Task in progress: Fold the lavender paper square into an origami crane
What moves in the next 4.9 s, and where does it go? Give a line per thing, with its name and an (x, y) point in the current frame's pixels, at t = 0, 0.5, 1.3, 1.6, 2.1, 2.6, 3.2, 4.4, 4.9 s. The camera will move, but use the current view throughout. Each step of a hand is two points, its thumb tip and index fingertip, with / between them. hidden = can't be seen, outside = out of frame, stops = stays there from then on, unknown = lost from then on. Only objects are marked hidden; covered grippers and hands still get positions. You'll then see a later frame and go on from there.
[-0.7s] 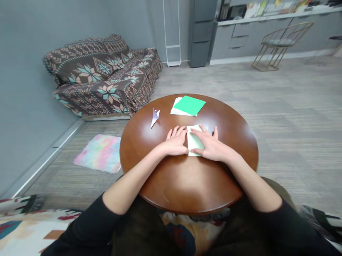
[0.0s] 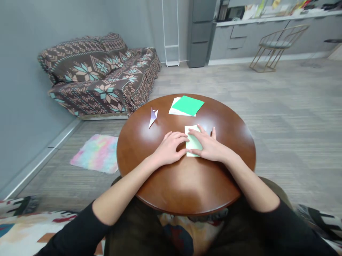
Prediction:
pale green folded paper: (194, 142) (191, 138) (192, 137) (192, 137) (192, 137) (191, 138) (184, 140) (192, 144) (192, 144)
left hand: (187, 150)/(190, 143) (191, 147)/(188, 140) (189, 156)/(183, 159) (188, 156)/(184, 160) (188, 156)/(184, 159) (181, 138)/(187, 136) (191, 165)/(189, 147) (199, 170)/(195, 150) (200, 169)/(195, 151)
right hand: (190, 150)/(187, 132) (192, 147)/(186, 136) (192, 147)/(188, 136) (191, 147)/(188, 136) (191, 148)/(188, 135) (191, 148)/(187, 135) (195, 147)/(193, 133) (198, 142)/(191, 141) (200, 141)/(193, 139)

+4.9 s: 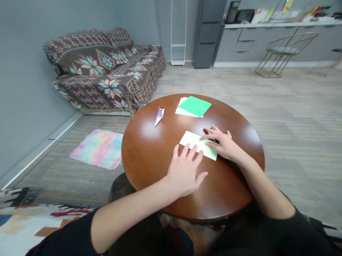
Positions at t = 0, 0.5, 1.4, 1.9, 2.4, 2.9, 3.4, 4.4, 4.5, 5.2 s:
left hand: (208, 172)/(203, 152) (208, 173)/(213, 159) (206, 168)/(210, 155) (207, 170)/(211, 154) (206, 170)/(210, 154) (206, 171)/(211, 154) (206, 171)/(211, 154) (206, 169)/(210, 150) (206, 165)/(205, 148) (179, 143)/(183, 144)
right hand: (207, 142)/(199, 141) (208, 144)/(200, 140) (218, 143)/(217, 140) (215, 155)/(218, 157) (214, 154)/(217, 156) (214, 155)/(217, 156) (214, 154)/(217, 156) (208, 143)/(209, 134) (208, 143)/(208, 136) (211, 142)/(208, 141)

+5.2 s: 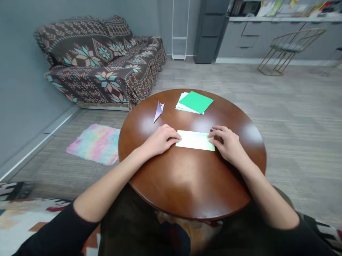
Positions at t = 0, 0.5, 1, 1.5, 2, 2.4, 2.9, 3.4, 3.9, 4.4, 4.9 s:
pale green folded paper: (196, 140) (196, 140) (195, 140) (196, 139) (195, 139) (198, 140) (196, 140) (195, 143) (196, 134) (187, 159) (191, 153)
left hand: (179, 140)/(182, 141) (179, 140)/(183, 141) (187, 144)/(184, 143) (193, 144)/(191, 135) (191, 143)/(189, 136) (192, 143)/(186, 132) (182, 138)/(179, 131) (182, 138)/(181, 136) (186, 124)/(185, 122) (190, 141)/(189, 139) (193, 150)/(194, 134)
right hand: (211, 139)/(209, 138) (213, 138)/(208, 138) (209, 143)/(204, 144) (199, 143)/(195, 136) (200, 141)/(198, 135) (209, 141)/(212, 133) (209, 142)/(213, 134) (209, 143)/(209, 134) (216, 142)/(206, 144) (204, 146)/(203, 142) (206, 145)/(205, 143)

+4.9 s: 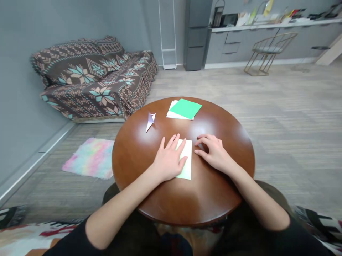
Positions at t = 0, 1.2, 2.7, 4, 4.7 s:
pale green folded paper: (183, 159) (183, 153) stops
left hand: (185, 156)/(185, 140) (187, 161)/(191, 144) (192, 163)/(191, 144) unknown
right hand: (197, 149)/(196, 148) (198, 152)/(198, 154) (197, 162)/(199, 165) (199, 164)/(202, 164) (199, 164)/(202, 164)

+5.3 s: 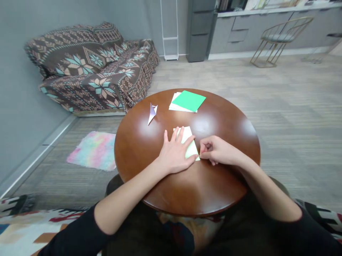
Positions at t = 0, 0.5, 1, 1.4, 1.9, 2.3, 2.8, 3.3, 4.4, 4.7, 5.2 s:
pale green folded paper: (188, 145) (187, 145) (188, 145) (188, 145) (187, 145) (187, 142) (188, 153) (188, 154) (190, 155) stops
left hand: (196, 155)/(194, 137) (193, 152)/(194, 137) (192, 151)/(194, 137) (192, 151)/(194, 137) (191, 151)/(194, 138) (191, 149)/(193, 136) (190, 139)/(191, 139) (192, 140)/(192, 140) (193, 141)/(193, 143) (194, 141)/(193, 143) (195, 153)/(197, 148)
right hand: (202, 157)/(204, 155) (202, 157)/(205, 155) (200, 147)/(205, 148) (205, 135)/(204, 136) (201, 157)/(194, 153) (198, 151)/(195, 155) (195, 135)/(198, 138) (196, 136)/(199, 143) (196, 136)/(202, 145) (196, 136)/(202, 146) (196, 139)/(199, 144)

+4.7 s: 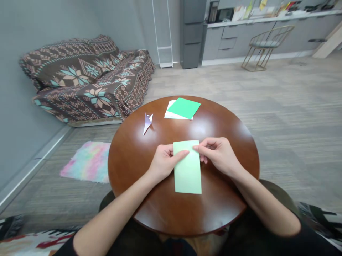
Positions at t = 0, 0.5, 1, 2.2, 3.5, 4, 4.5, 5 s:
pale green folded paper: (188, 167) (190, 166) (190, 167) (190, 166) (189, 163) (187, 155) stops
left hand: (191, 152)/(190, 153) (194, 163)/(195, 158) (193, 165)/(192, 152) (191, 167)/(185, 148) (185, 166)/(186, 152) (184, 161)/(182, 141) (187, 162)/(186, 144) (182, 169)/(187, 146)
right hand: (193, 147)/(199, 156) (193, 148)/(197, 153) (194, 146)/(200, 150) (192, 156)/(188, 157) (193, 152)/(189, 154) (190, 147)/(187, 147) (189, 157)/(186, 144) (189, 159)/(186, 143)

